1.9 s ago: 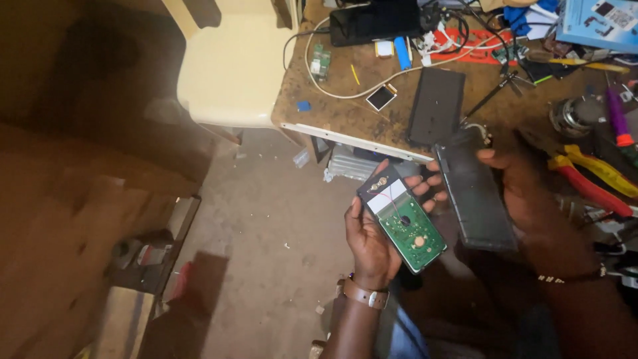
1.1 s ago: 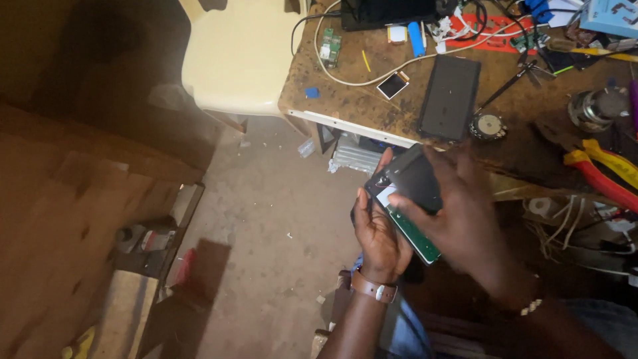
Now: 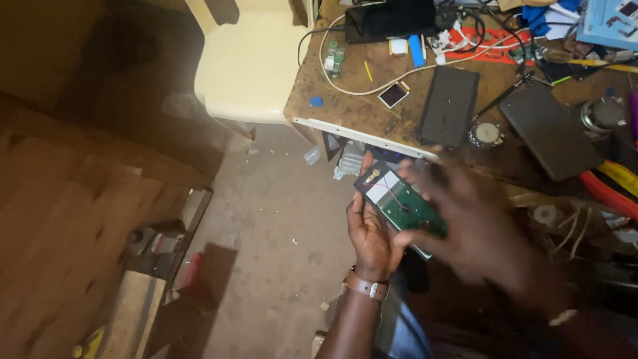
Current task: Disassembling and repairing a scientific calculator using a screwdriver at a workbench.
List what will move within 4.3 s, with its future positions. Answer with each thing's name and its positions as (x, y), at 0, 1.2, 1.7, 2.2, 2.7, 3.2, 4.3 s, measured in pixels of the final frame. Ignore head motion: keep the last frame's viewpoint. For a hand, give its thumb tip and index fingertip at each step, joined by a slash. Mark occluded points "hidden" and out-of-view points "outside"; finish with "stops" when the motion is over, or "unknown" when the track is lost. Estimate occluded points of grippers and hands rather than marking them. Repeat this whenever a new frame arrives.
scientific calculator with exposed green circuit board: (401, 207) (412, 197) (414, 185) (414, 186) (413, 186) (408, 183) (406, 185)
left hand: (358, 193)/(370, 156) (360, 185)/(374, 153) (383, 195)/(378, 161) (389, 199)/(378, 160) (388, 191)/(378, 159) (420, 206)/(369, 160) (388, 203)/(368, 160)
right hand: (398, 239)/(404, 164) (430, 188)/(406, 196) (442, 184)/(400, 171) (444, 185)/(407, 169) (440, 182)/(403, 169) (432, 184)/(405, 168) (434, 181)/(402, 163)

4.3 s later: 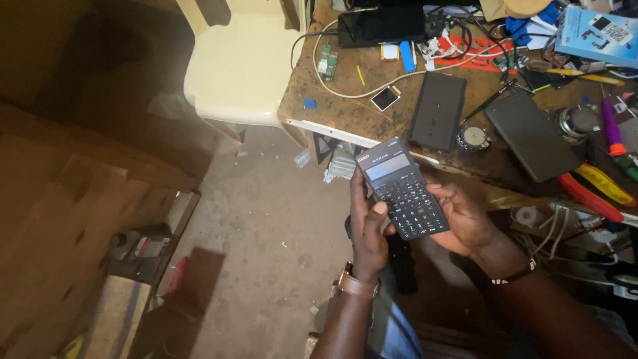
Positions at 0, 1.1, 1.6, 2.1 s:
left hand: (384, 207)/(364, 165) (393, 190)/(375, 184) (350, 193)/(362, 173) (345, 195)/(366, 180)
right hand: (428, 186)/(397, 169) (423, 209)/(398, 200) (415, 193)/(394, 191) (423, 185)/(388, 175)

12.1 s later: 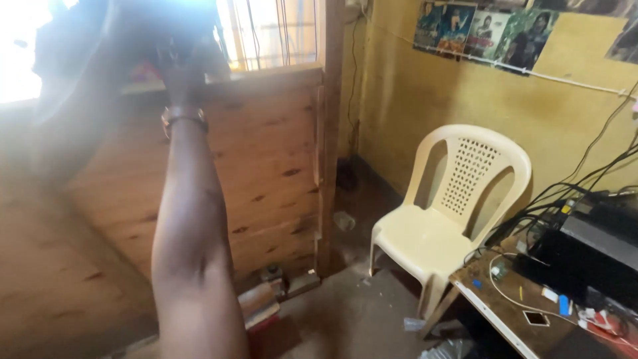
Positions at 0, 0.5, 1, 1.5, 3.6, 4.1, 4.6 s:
scientific calculator with exposed green circuit board: (197, 42) (215, 72) (366, 295) outside hidden hidden outside
left hand: (203, 41)/(166, 48) (213, 63)/(227, 72) (369, 307)/(377, 297) outside unknown

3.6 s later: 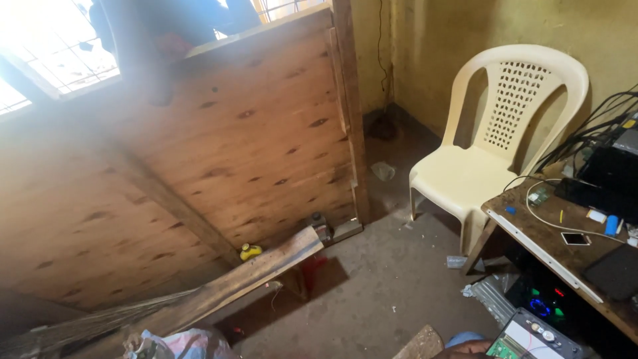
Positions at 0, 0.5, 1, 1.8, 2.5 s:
scientific calculator with exposed green circuit board: hidden hidden outside (520, 351) outside

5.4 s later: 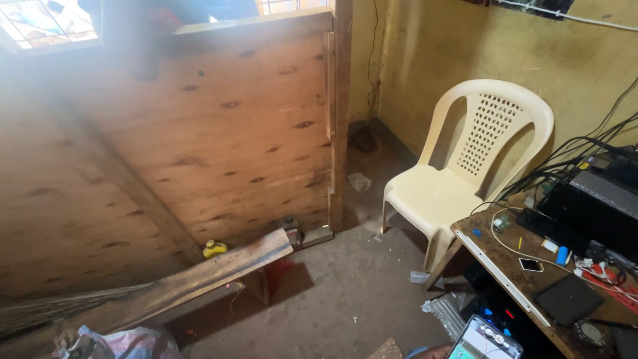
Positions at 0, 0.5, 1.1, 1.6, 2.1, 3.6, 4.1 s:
scientific calculator with exposed green circuit board: hidden hidden outside outside outside (368, 142) (304, 76)

